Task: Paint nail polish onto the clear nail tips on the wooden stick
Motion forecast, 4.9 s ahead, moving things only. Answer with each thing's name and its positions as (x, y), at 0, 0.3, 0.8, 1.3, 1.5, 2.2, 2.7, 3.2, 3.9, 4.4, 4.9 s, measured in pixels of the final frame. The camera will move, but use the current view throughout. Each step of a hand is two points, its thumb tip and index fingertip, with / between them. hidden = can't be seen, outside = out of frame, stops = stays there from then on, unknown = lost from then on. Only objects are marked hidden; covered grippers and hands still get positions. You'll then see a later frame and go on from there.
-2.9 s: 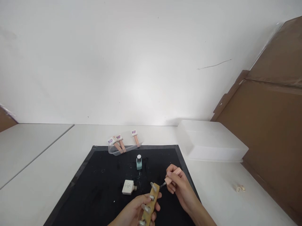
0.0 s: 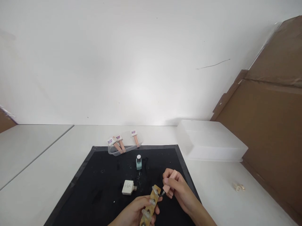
wooden stick with clear nail tips: (150, 208) (150, 209) (150, 209) (150, 207) (151, 208) (155, 210) (155, 212) stops
left hand: (154, 200)/(159, 200) (154, 200)/(159, 200) (154, 200)/(159, 200) (151, 195)/(160, 200) (153, 194)/(160, 198) (155, 195)/(158, 188) (155, 196)/(159, 190) (155, 196)/(158, 189) (153, 200)/(157, 188) (152, 203)/(157, 188) (152, 203)/(158, 188)
right hand: (162, 178)/(166, 182) (164, 173)/(166, 179) (162, 177)/(166, 182) (164, 177)/(167, 181) (166, 172)/(167, 178) (167, 180)/(168, 190) (165, 182)/(166, 191) (164, 183)/(167, 193) (167, 178)/(170, 190) (165, 177)/(167, 190) (165, 178)/(174, 194)

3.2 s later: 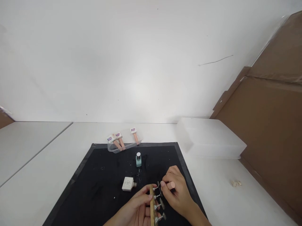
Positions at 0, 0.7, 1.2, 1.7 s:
left hand: (153, 194)/(157, 186) (151, 197)/(156, 185) (151, 200)/(155, 185) (151, 200)/(157, 185)
right hand: (163, 181)/(165, 191) (166, 176)/(169, 188) (164, 175)/(165, 188) (164, 176)/(172, 192)

